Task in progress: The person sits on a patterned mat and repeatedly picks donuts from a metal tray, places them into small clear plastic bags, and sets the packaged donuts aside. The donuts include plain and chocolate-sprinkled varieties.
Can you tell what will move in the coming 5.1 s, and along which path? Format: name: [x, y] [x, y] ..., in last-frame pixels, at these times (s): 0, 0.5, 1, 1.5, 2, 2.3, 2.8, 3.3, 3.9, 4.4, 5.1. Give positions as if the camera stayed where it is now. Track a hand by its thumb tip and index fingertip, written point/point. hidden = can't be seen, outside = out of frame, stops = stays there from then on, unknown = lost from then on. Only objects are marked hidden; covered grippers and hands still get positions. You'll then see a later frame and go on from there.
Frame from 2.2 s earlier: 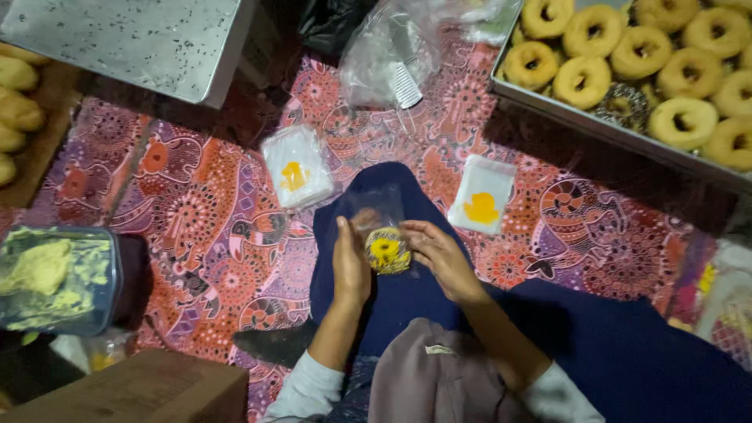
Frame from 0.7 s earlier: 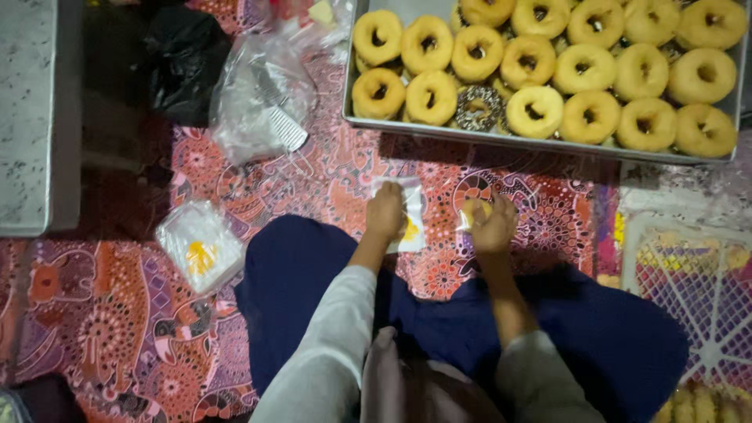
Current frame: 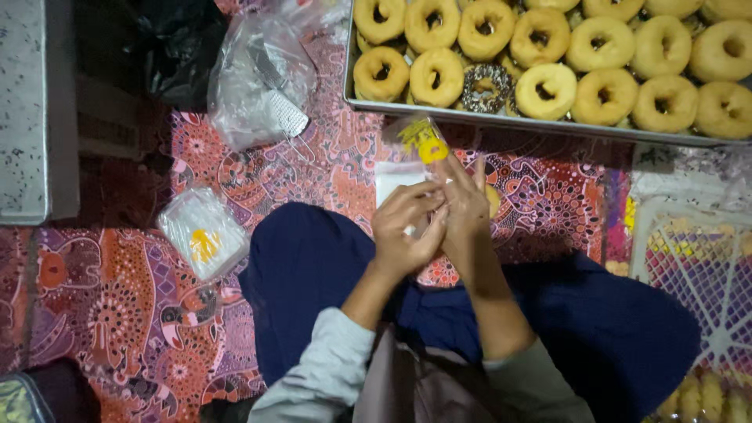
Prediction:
chocolate-sprinkled donut: [436, 78] [430, 70] [350, 180] [302, 231] [292, 302] [271, 296] [306, 291] [393, 222] [478, 194] stops
clear bag with yellow logo: [423, 143] [312, 159] [312, 154] [287, 236] [280, 309] [258, 298] [299, 285] [392, 223] [478, 194] stops
chocolate-sprinkled donut: [382, 74] [382, 74] [382, 74] [382, 74] [382, 74] [382, 74] [382, 74] [382, 74] [382, 74] [382, 74] [365, 61]
clear bag with yellow logo: hidden hidden hidden hidden hidden hidden hidden hidden [399, 188] [399, 150] [269, 159]
left hand: [434, 203]/[417, 181] [279, 144]/[300, 138] [274, 154]/[304, 114] [339, 273]/[325, 252] [281, 271]/[284, 260] [252, 281]/[256, 265] [271, 265]/[281, 261] [372, 242]/[368, 243] [414, 189]/[409, 173] [419, 216]/[418, 202] [231, 158]/[255, 142]
right hand: [425, 194]/[429, 168] [411, 92]/[445, 46] [353, 222]/[371, 169] [346, 250]/[340, 220] [285, 294]/[264, 279] [339, 241]/[324, 222] [313, 246]/[304, 247] [403, 207]/[419, 186] [414, 176]/[410, 168] [405, 200]/[414, 171] [354, 85]/[339, 31]

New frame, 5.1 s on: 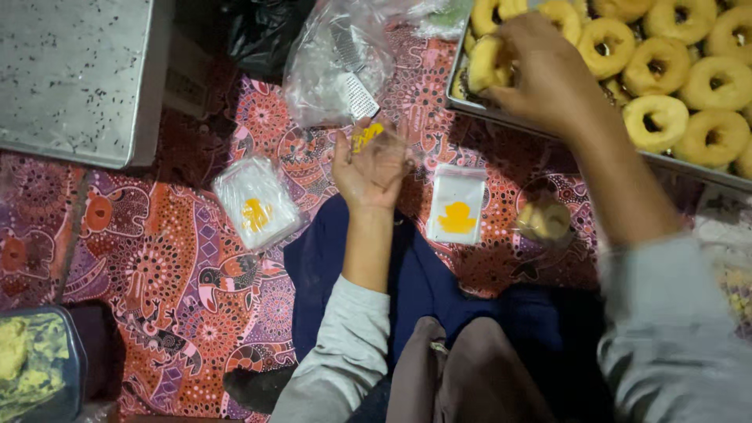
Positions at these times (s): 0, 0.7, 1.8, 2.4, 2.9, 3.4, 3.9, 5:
bagged sprinkled donut: [531, 222] [531, 222] [531, 222] [531, 222] [531, 222] [558, 235] [709, 318] hidden
chocolate-sprinkled donut: [549, 220] [549, 220] [549, 220] [549, 220] [549, 220] [560, 232] [710, 312] hidden
clear bag with yellow logo: [549, 220] [549, 220] [549, 220] [549, 220] [549, 220] [560, 232] [710, 312] hidden
chocolate-sprinkled donut: [489, 66] [431, 148] [382, 288] [379, 273] [388, 247] [555, 227] [703, 303] hidden
clear bag with yellow logo: [370, 140] [425, 142] [380, 292] [376, 265] [393, 249] [562, 228] [719, 307] hidden
left hand: [335, 131]/[363, 121] [428, 180]/[450, 149] [362, 267]/[364, 253] [330, 253]/[351, 251] [372, 263]/[370, 267] [552, 205]/[532, 214] [564, 234]/[568, 225] [490, 174]/[488, 142]
right hand: [485, 84]/[491, 31] [442, 191]/[465, 149] [373, 251]/[357, 231] [395, 250]/[379, 247] [418, 254]/[415, 251] [551, 226]/[562, 209] [668, 333]/[696, 305] [517, 191]/[514, 181]

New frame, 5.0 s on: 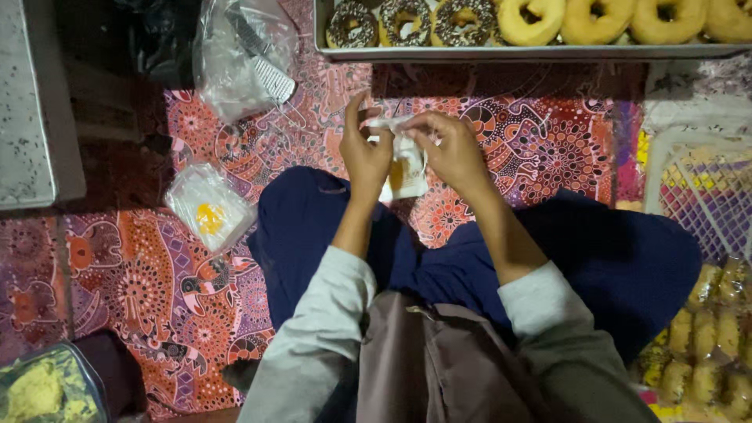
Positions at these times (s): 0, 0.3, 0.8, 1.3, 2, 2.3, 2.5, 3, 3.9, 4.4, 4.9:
chocolate-sprinkled donut: hidden hidden hidden outside [388, 131] [342, 128] [337, 119] [289, 269] [274, 265] [279, 265] [318, 235]
clear bag with yellow logo: [397, 159] [403, 124] [414, 137] [355, 104] [318, 97] [302, 104] [331, 115] [285, 264] [270, 260] [276, 259] [318, 235]
left hand: [383, 126]/[367, 94] [413, 146]/[413, 139] [403, 124]/[399, 120] [348, 89]/[335, 82] [277, 103]/[307, 76] [285, 105]/[323, 64] [383, 188]/[287, 152] [258, 242]/[265, 235] [233, 247]/[249, 233] [244, 250]/[255, 243] [302, 256]/[303, 267]
right hand: [410, 137]/[404, 128] [430, 147]/[420, 123] [487, 125]/[499, 92] [403, 119]/[406, 112] [377, 145]/[402, 89] [366, 156]/[362, 99] [361, 148]/[359, 94] [290, 250]/[292, 242] [301, 263]/[295, 244] [291, 228]/[289, 228] [357, 228]/[358, 223]

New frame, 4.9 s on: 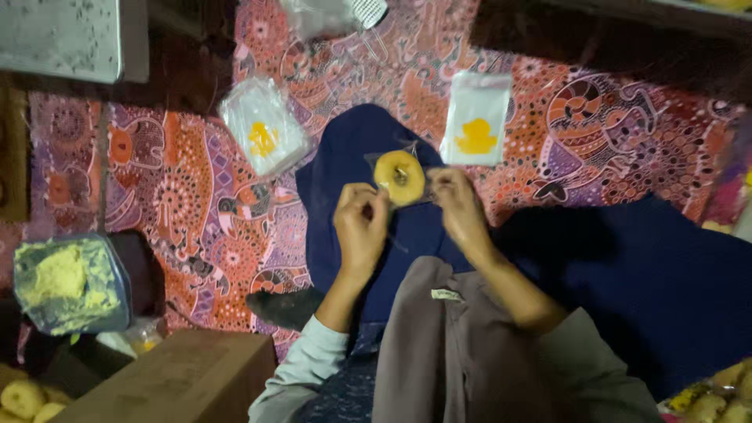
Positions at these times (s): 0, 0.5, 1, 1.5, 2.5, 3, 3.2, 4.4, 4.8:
chocolate-sprinkled donut: [399, 177] [545, 146] [554, 137] stops
clear bag with yellow logo: [399, 177] [545, 146] [554, 137] stops
chocolate-sprinkled donut: outside outside outside outside [467, 60] [374, 185] [359, 207] [386, 215] [386, 233]
clear bag with yellow logo: [476, 120] [473, 130] [490, 104] [455, 98] [440, 38] [380, 177] [367, 198] [391, 208] [390, 225]
left hand: [382, 194]/[378, 206] [465, 116]/[469, 104] [454, 77]/[457, 62] [461, 69]/[453, 65] [415, 22]/[474, 5] [354, 164]/[361, 155] [341, 166]/[349, 160] [358, 181]/[364, 182] [375, 200]/[381, 198]
right hand: [436, 182]/[437, 177] [549, 127]/[580, 109] [498, 113]/[506, 89] [500, 116]/[496, 108] [463, 87]/[488, 32] [398, 169]/[396, 154] [363, 200]/[365, 195] [438, 186]/[420, 185] [412, 206]/[400, 187]

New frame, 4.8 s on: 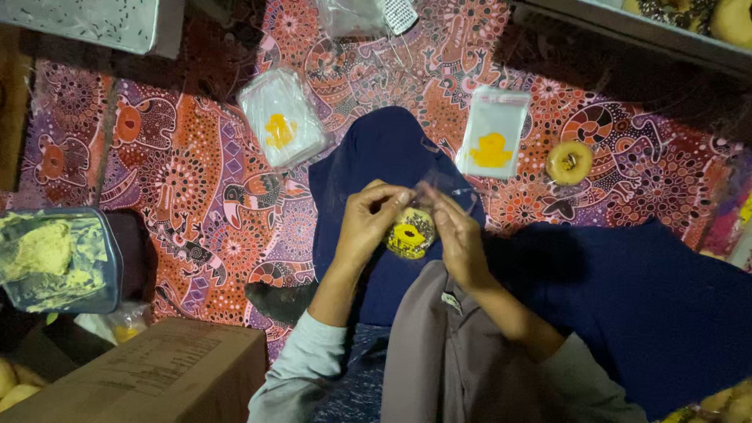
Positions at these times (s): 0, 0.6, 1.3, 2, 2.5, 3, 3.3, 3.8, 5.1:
chocolate-sprinkled donut: [410, 233] [409, 196] [627, 171] [404, 21] stops
clear bag with yellow logo: [412, 226] [406, 196] [626, 171] [404, 21] stops
chocolate-sprinkled donut: outside outside outside outside outside outside [517, 48] [435, 138] [410, 124]
clear bag with yellow logo: [493, 134] [493, 134] [517, 132] [548, 111] [594, 45] [470, 16] outside [437, 133] [412, 123]
left hand: [405, 198]/[410, 198] [381, 195]/[381, 204] [538, 151]/[566, 117] [556, 115]/[553, 83] [548, 108]/[522, 59] [424, 3]/outside outside [447, 142]/[452, 126] [383, 147]/[387, 154]
right hand: [443, 209]/[430, 189] [445, 199]/[446, 202] [664, 167]/[660, 158] [560, 107]/[556, 103] [567, 110]/[576, 74] outside [524, 76]/[559, 8] [472, 136]/[461, 110] [455, 134]/[451, 132]

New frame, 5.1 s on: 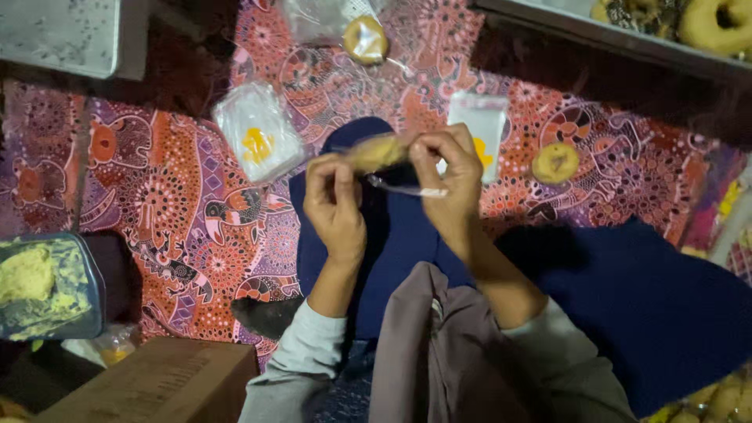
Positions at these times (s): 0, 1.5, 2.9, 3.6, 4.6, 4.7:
chocolate-sprinkled donut: [376, 153] hidden [589, 172] stops
clear bag with yellow logo: [376, 153] hidden [589, 172] stops
chocolate-sprinkled donut: outside outside hidden [390, 202] [408, 217] [416, 218]
clear bag with yellow logo: [478, 135] [636, 59] [452, 170] [390, 194] [404, 208] [413, 210]
left hand: [350, 175]/[355, 181] [587, 132]/[577, 88] [435, 169]/[441, 152] [365, 177]/[376, 169] [373, 199]/[375, 195] [380, 192]/[393, 192]
right hand: [420, 161]/[416, 159] [587, 132]/[600, 100] [471, 182]/[465, 160] [437, 145]/[433, 121] [418, 184]/[405, 185] [423, 176]/[408, 181]

